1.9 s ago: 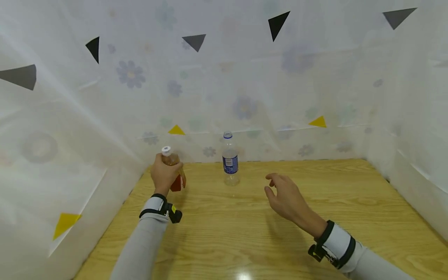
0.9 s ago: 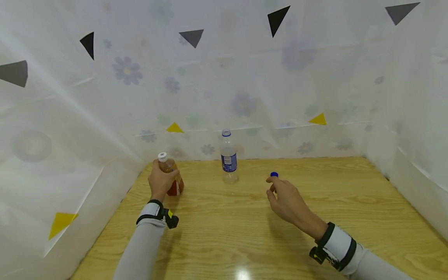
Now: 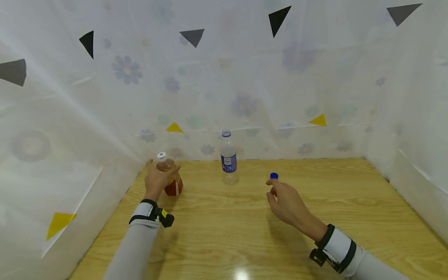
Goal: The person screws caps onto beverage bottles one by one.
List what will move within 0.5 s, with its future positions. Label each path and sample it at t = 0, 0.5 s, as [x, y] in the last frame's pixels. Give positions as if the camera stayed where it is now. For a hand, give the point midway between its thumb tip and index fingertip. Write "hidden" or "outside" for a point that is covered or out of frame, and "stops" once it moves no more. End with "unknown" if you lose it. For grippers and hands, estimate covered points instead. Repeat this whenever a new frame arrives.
amber tea bottle: [169, 176] [175, 184]
left hand: [165, 161] [176, 126]

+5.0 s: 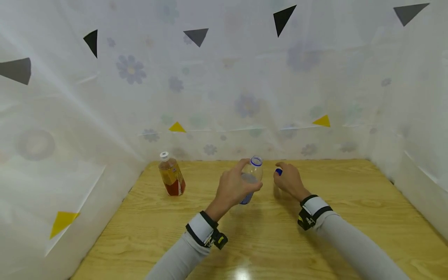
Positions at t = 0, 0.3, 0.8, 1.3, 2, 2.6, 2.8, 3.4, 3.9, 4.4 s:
blue bottle cap: [279, 171] [278, 174] [280, 184] [280, 190] [278, 186] [264, 152] [260, 157] [258, 160] stops
right hand: [278, 169] [277, 172] [278, 184] [280, 190] [277, 187] [264, 153] [259, 157] [261, 162] stops

